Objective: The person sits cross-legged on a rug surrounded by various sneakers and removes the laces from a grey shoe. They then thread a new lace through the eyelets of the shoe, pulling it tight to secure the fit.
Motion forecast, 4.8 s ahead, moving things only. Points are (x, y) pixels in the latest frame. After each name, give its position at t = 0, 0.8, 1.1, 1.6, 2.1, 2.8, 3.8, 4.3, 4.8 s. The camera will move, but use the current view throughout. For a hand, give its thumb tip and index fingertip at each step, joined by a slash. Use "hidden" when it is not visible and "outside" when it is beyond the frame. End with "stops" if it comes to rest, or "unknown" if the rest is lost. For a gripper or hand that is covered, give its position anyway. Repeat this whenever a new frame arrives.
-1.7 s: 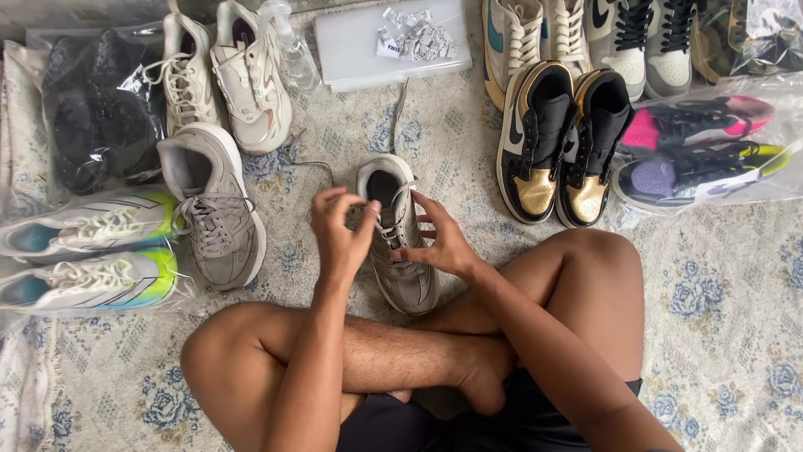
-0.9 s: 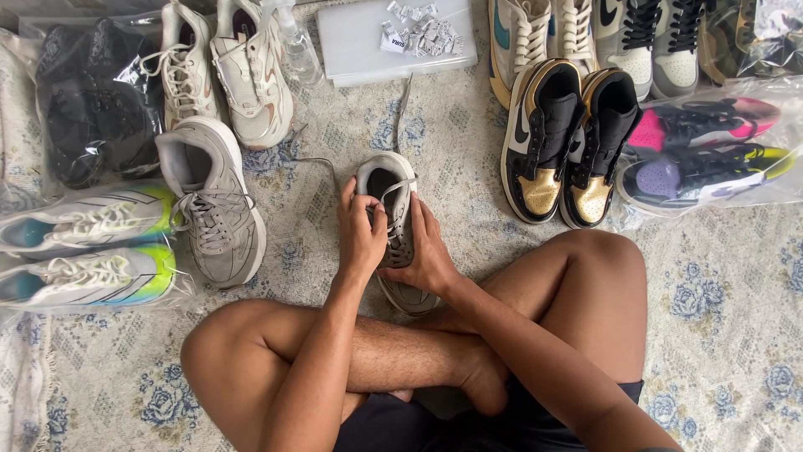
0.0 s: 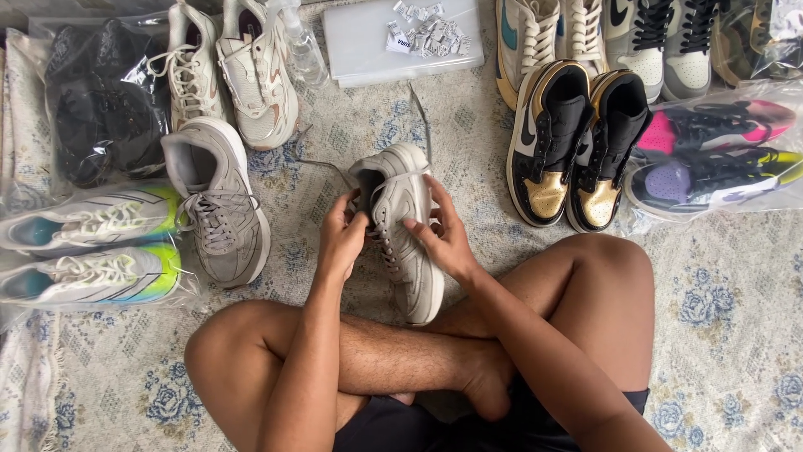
grey sneaker with white sole: (401, 231) (403, 231) (406, 232) (404, 232) (403, 233) (399, 235) (409, 219) (400, 233) (406, 207)
left hand: (362, 216)/(358, 192) (397, 206)/(379, 190) (400, 221)/(389, 225) (400, 219)/(375, 243) (399, 216)/(382, 234) (396, 215)/(382, 216) (360, 197)/(331, 194) (312, 191)/(312, 190) (332, 194)/(311, 184)
right hand: (403, 224)/(425, 179) (411, 215)/(411, 197) (412, 218)/(404, 209) (413, 215)/(407, 215) (409, 211)/(402, 216) (405, 215)/(398, 215) (393, 229)/(434, 191) (400, 257)/(417, 194) (413, 229)/(442, 176)

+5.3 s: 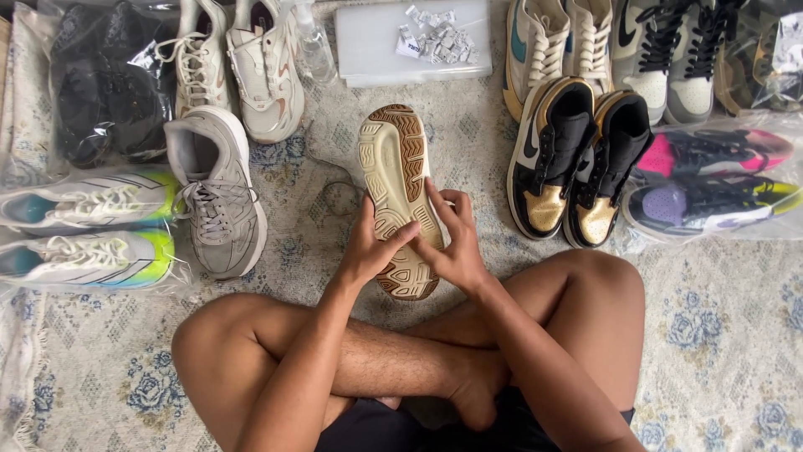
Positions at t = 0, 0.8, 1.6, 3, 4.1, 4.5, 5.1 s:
grey sneaker with white sole: (399, 201) (352, 182) (388, 179) (408, 200) (406, 213) (390, 209) (368, 208)
left hand: (432, 226)/(387, 177) (354, 197)/(324, 187) (327, 200)/(295, 174) (294, 182)/(330, 175) (315, 185)/(338, 182) (279, 189)/(317, 166) (296, 179)/(254, 166)
right hand: (411, 235)/(428, 181) (393, 237)/(422, 190) (451, 218)/(493, 151) (518, 172)/(503, 146) (499, 174)/(489, 174) (476, 184)/(457, 165) (437, 219)/(427, 202)

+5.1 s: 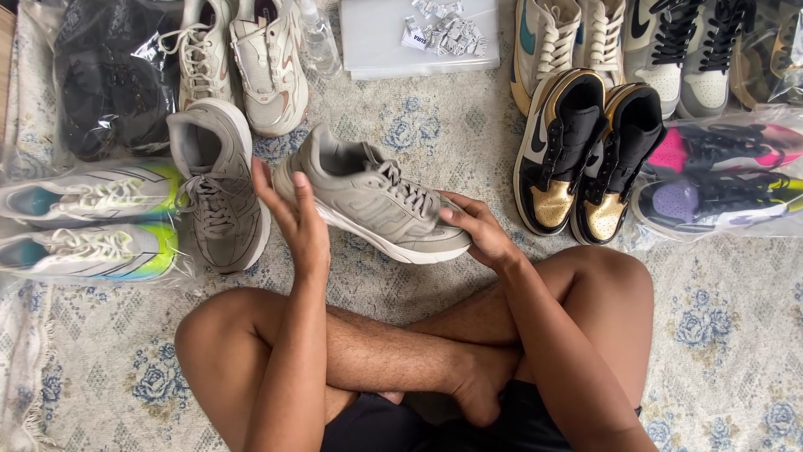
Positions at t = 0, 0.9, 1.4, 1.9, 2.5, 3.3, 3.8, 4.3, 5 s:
grey sneaker with white sole: (374, 201) (391, 170) (386, 191) (376, 197) (373, 205) (378, 213) stops
left hand: (302, 170)/(258, 156) (416, 227)/(340, 147) (363, 181)/(369, 171) (367, 192)/(362, 186) (364, 187)/(362, 190) (373, 195)/(366, 200) (369, 200)/(369, 205) (366, 201)/(368, 203) (369, 208)/(373, 186)
right hand: (443, 214)/(433, 196) (401, 257)/(426, 183) (397, 249)/(419, 192) (403, 272)/(415, 197) (409, 280)/(407, 202) (421, 283)/(415, 209) stops

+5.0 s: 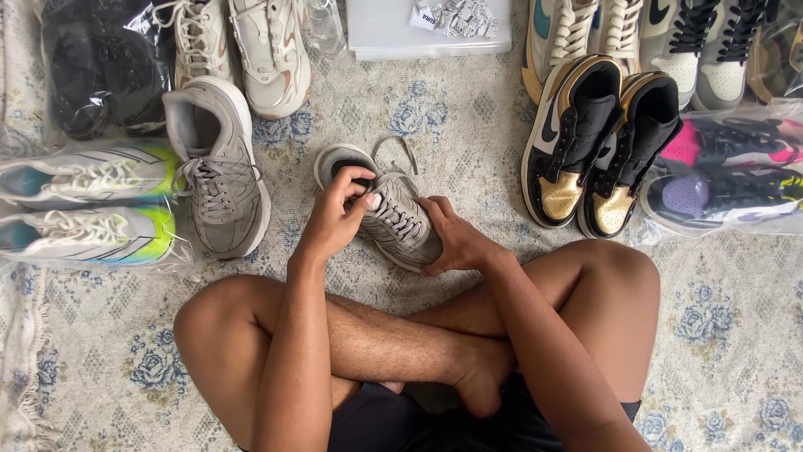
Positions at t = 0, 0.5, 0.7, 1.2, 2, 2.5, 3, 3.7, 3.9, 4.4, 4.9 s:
grey sneaker with white sole: (380, 208) (379, 209) (380, 208) (379, 209) (385, 201) (397, 182) (397, 182) (381, 171) (391, 174) (413, 176) (415, 187)
left hand: (370, 200)/(374, 177) (379, 206)/(374, 172) (370, 204)/(371, 169) (375, 201)/(367, 163) (387, 207)/(384, 165) (390, 188)/(354, 136) (419, 199)/(358, 156) (415, 176)/(356, 147) (419, 174)/(366, 149) (430, 190)/(395, 150) (439, 198)/(399, 153)
right hand: (425, 279)/(414, 200) (426, 280)/(413, 200) (426, 281)/(413, 201) (426, 280)/(414, 200) (414, 272)/(406, 191) (414, 229)/(421, 174) (422, 209)/(427, 176) (405, 232)/(412, 188) (417, 218)/(421, 179) (439, 191)/(448, 167) (436, 188)/(462, 159)

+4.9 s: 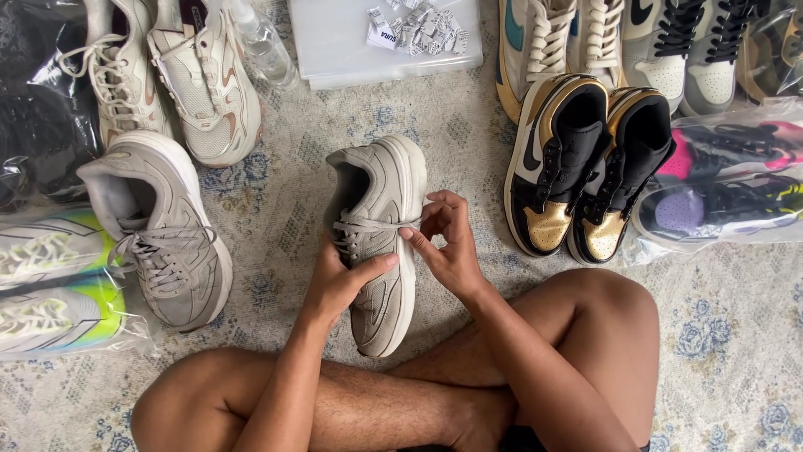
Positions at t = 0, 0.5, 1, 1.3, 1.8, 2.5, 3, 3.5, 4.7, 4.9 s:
grey sneaker with white sole: (379, 241) (381, 246) (375, 257) (364, 263) (354, 259) (357, 270) (357, 269) (356, 272) (355, 276) (362, 275)
left hand: (406, 257)/(359, 199) (410, 260)/(362, 208) (399, 268)/(349, 202) (382, 286)/(353, 212) (372, 276)/(339, 208) (390, 281)/(345, 210) (385, 250)/(374, 242) (369, 248)/(367, 245) (367, 241)/(364, 237) (359, 251)/(332, 210)
right hand: (405, 231)/(432, 196) (410, 223)/(413, 225) (421, 243)/(428, 255) (464, 242)/(458, 270) (473, 234)/(463, 265) (477, 131)/(474, 164) (442, 112)/(442, 122) (404, 234)/(421, 210) (367, 267)/(385, 241) (363, 274)/(395, 227)

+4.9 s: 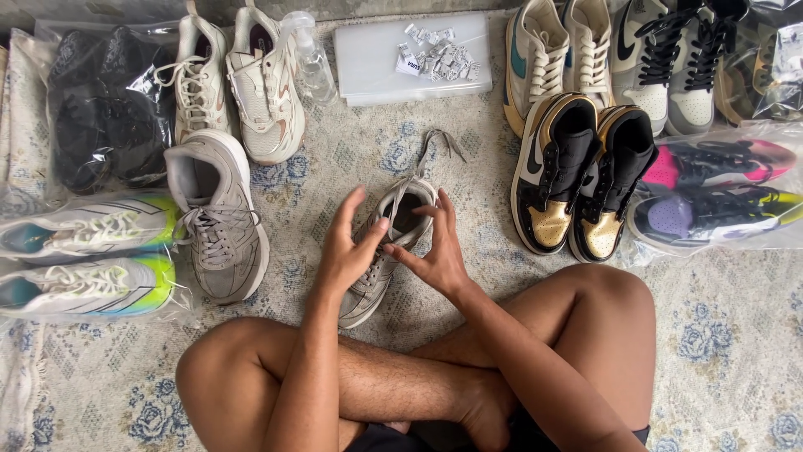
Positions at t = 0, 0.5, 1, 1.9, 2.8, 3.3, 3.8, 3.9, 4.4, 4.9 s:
grey sneaker with white sole: (385, 251) (404, 250) (420, 254) stops
left hand: (387, 219)/(364, 191) (385, 213)/(388, 218) (410, 236)/(387, 200) (419, 226)/(410, 221) (338, 191)/(345, 197) (302, 188)/(304, 190) (380, 233)/(407, 214) (381, 232)/(404, 216) (396, 226)/(396, 218) (402, 224)/(411, 213)
right hand: (386, 248)/(415, 211) (384, 268)/(437, 211) (424, 245)/(430, 206) (427, 227)/(431, 225) (500, 180)/(480, 175) (514, 167)/(501, 183) (455, 221)/(424, 204) (452, 222)/(428, 210) (445, 210)/(440, 204) (440, 215)/(448, 220)

